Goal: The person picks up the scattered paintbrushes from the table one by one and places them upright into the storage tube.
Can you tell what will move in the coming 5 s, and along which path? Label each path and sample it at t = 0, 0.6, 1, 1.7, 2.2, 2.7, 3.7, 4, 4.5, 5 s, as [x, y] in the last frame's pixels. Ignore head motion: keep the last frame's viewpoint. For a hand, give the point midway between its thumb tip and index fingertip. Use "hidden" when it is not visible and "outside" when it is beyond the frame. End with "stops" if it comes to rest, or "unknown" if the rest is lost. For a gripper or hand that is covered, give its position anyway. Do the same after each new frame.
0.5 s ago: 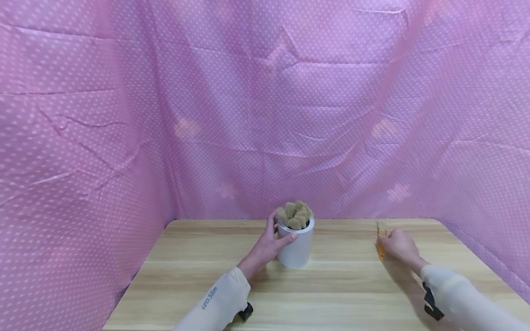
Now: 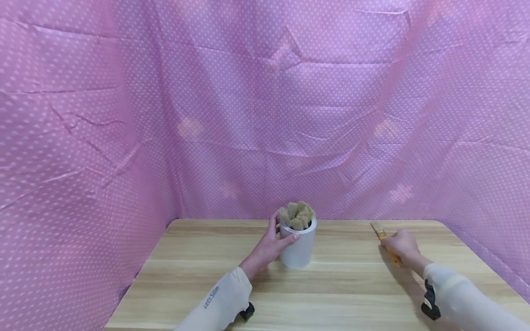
orange-handled paintbrush: [385, 243] [383, 241] [372, 234] [348, 216] [329, 206] [316, 179] [302, 195] [300, 198] [296, 203] [303, 206]
right hand: [381, 246] [377, 244] [368, 235] [344, 219] [326, 209] [312, 185] [295, 199] [294, 202] [290, 205] [301, 199]

